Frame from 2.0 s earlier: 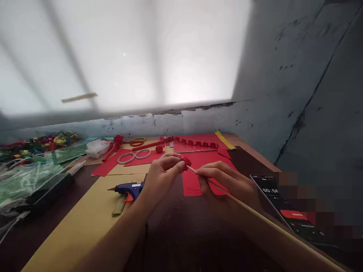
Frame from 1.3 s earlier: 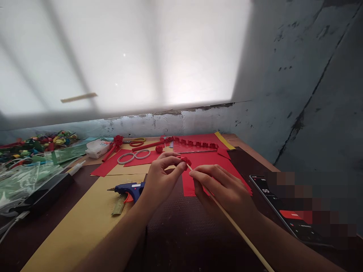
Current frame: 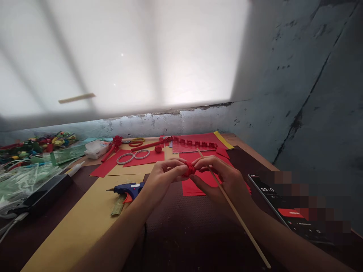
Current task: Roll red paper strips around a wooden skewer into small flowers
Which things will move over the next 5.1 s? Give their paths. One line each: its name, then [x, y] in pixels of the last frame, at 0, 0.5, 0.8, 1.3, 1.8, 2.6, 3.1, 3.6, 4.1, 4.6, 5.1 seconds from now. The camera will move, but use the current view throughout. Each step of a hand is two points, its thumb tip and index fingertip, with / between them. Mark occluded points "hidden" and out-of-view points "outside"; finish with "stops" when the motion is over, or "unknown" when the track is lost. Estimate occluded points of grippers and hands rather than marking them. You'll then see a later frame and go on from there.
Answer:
red paper flower: [189, 169] [191, 166] [191, 166] [191, 166] [191, 166] [191, 165] stops
wooden skewer: [234, 209] [239, 201] [244, 192] [242, 190] [243, 188] [243, 185] [244, 189] [243, 188] stops
left hand: [188, 166]/[191, 171] [193, 172]/[195, 171] [190, 172]/[194, 171] [190, 171]/[194, 172] [190, 169]/[191, 169] [189, 169]/[193, 167] [190, 169]/[194, 159] [189, 169]/[192, 159] [190, 168]/[193, 161] [190, 169]/[193, 161] [190, 169]/[190, 163]
right hand: [194, 175]/[195, 170] [194, 171]/[199, 166] [193, 172]/[199, 166] [194, 171]/[198, 165] [194, 170]/[198, 165] [195, 167]/[199, 164] [194, 168]/[201, 167] stops

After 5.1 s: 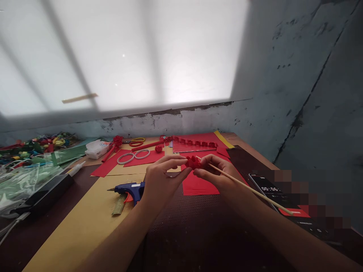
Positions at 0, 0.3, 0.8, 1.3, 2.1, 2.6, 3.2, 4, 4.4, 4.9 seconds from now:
red paper flower: [193, 162] [193, 163] [194, 163] [193, 164] [191, 166] [192, 169] [192, 171] [190, 174] [190, 175] [190, 178]
wooden skewer: [244, 185] [244, 185] [244, 183] [243, 187] [235, 162] [229, 162] [227, 160] [226, 160] [225, 161] [223, 161]
left hand: [191, 168]/[191, 162] [191, 169]/[190, 164] [190, 168]/[191, 163] [192, 169]/[192, 168] [190, 165]/[188, 168] [187, 165]/[187, 168] [187, 167]/[186, 170] [187, 170]/[186, 171] [187, 171]/[187, 173] [185, 172]/[185, 174]
right hand: [195, 168]/[202, 167] [195, 167]/[202, 167] [196, 167]/[203, 167] [195, 169]/[199, 168] [210, 158]/[208, 161] [207, 159]/[206, 162] [206, 159]/[204, 161] [205, 160]/[203, 161] stops

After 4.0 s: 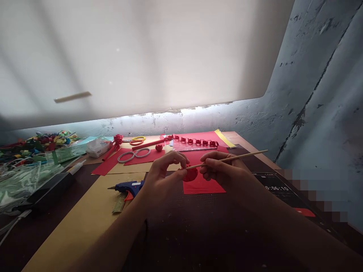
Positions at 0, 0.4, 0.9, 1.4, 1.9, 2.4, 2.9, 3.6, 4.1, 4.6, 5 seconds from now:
wooden skewer: [226, 159] [226, 160] [223, 160] [224, 157] [233, 153] [236, 153] [231, 154] [231, 153] [226, 152] stops
left hand: [187, 169]/[186, 170] [187, 170]/[187, 172] [185, 171]/[185, 173] [187, 167]/[184, 172] [192, 167]/[189, 171] [194, 167]/[191, 170] [190, 166]/[188, 171] [191, 172]/[189, 174] [188, 166]/[186, 170] [189, 166]/[188, 173] [190, 169]/[190, 176]
right hand: [205, 159]/[203, 160] [205, 159]/[203, 161] [203, 160]/[202, 162] [199, 163]/[197, 161] [190, 181]/[191, 169] [199, 166]/[198, 164] [195, 169]/[195, 168] [193, 171]/[195, 171] [206, 156]/[202, 158] stops

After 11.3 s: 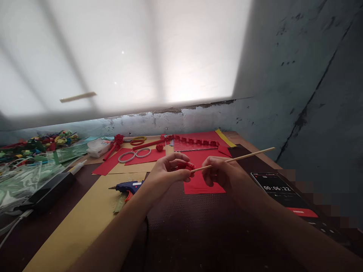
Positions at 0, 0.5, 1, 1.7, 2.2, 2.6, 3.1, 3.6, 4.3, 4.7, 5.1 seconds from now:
wooden skewer: [232, 159] [233, 161] [234, 162] [234, 163] [234, 163] [234, 164] [236, 167] [237, 168] [235, 168] [242, 166] [241, 166]
left hand: [193, 171]/[190, 162] [191, 169]/[190, 162] [193, 171]/[190, 161] [193, 172]/[189, 161] [192, 172]/[189, 161] [192, 170]/[188, 161] [190, 167]/[188, 162] [190, 168]/[187, 161] [186, 163]/[188, 159] [187, 165]/[188, 160] [189, 166]/[188, 161]
right hand: [207, 156]/[207, 176] [205, 156]/[208, 184] [204, 160]/[206, 180] [205, 161]/[208, 180] [204, 162]/[208, 181] [203, 160]/[207, 181] [202, 159]/[207, 186] [202, 162]/[202, 183] [200, 166]/[206, 184] [206, 161]/[215, 181] [205, 163]/[215, 183]

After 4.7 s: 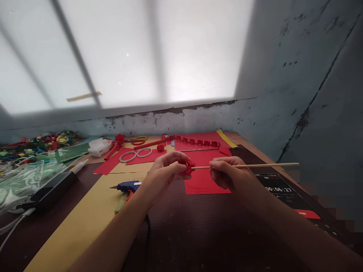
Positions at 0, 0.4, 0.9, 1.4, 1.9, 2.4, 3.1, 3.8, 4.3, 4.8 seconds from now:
left hand: [189, 165]/[189, 160] [191, 167]/[189, 162] [194, 174]/[188, 164] [188, 165]/[189, 161] [192, 177]/[192, 164] [193, 173]/[191, 163] [194, 172]/[190, 161] stops

